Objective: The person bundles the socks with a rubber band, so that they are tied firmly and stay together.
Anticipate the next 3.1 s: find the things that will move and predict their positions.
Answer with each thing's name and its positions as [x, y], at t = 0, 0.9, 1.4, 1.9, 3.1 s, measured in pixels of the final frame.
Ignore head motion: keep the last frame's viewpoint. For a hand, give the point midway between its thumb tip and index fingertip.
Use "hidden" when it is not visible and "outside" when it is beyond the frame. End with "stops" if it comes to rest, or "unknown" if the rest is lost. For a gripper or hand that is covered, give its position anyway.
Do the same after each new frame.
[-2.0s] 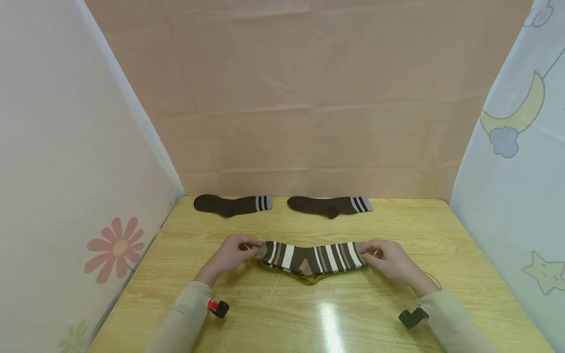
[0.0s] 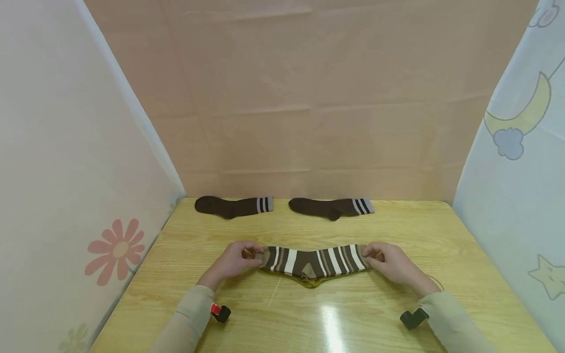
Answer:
left hand: [266, 260] [268, 250] [282, 241] [293, 233] [302, 211]
right hand: [370, 261] [371, 255] [371, 246] [375, 229] [375, 210]

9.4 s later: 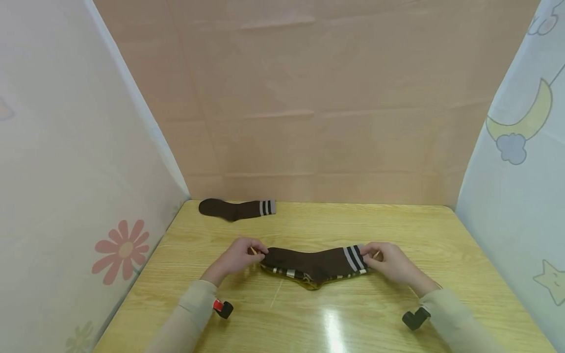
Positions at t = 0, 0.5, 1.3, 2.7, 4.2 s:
left hand: [270, 258] [268, 262] [268, 262] [234, 239] [213, 221]
right hand: [368, 260] [369, 262] [368, 262] [325, 238] [284, 218]

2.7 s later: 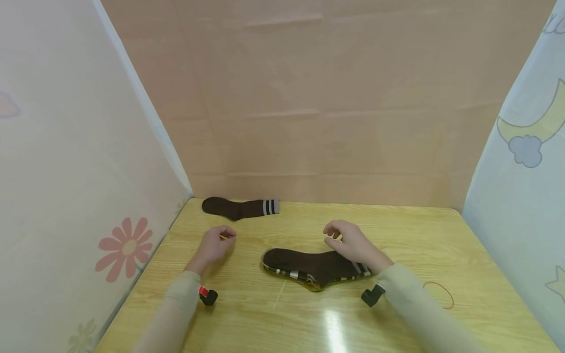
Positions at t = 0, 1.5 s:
left hand: [237, 239] [216, 220]
right hand: [329, 239] [287, 218]

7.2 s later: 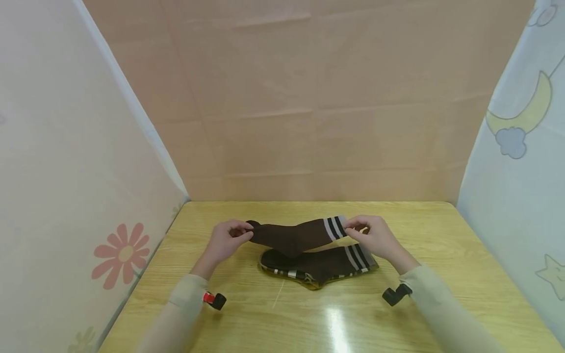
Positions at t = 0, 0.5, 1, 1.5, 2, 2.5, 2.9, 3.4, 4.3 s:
dark brown sock with gray cuff stripes: [298, 237] [309, 250] [315, 257] [316, 261] stops
left hand: [256, 234] [267, 246] [275, 257] [277, 261] [277, 264] [277, 266] [275, 265] [268, 264] [324, 251]
right hand: [350, 230] [361, 240] [371, 249] [372, 254] [372, 259] [371, 262] [369, 261] [361, 259] [412, 264]

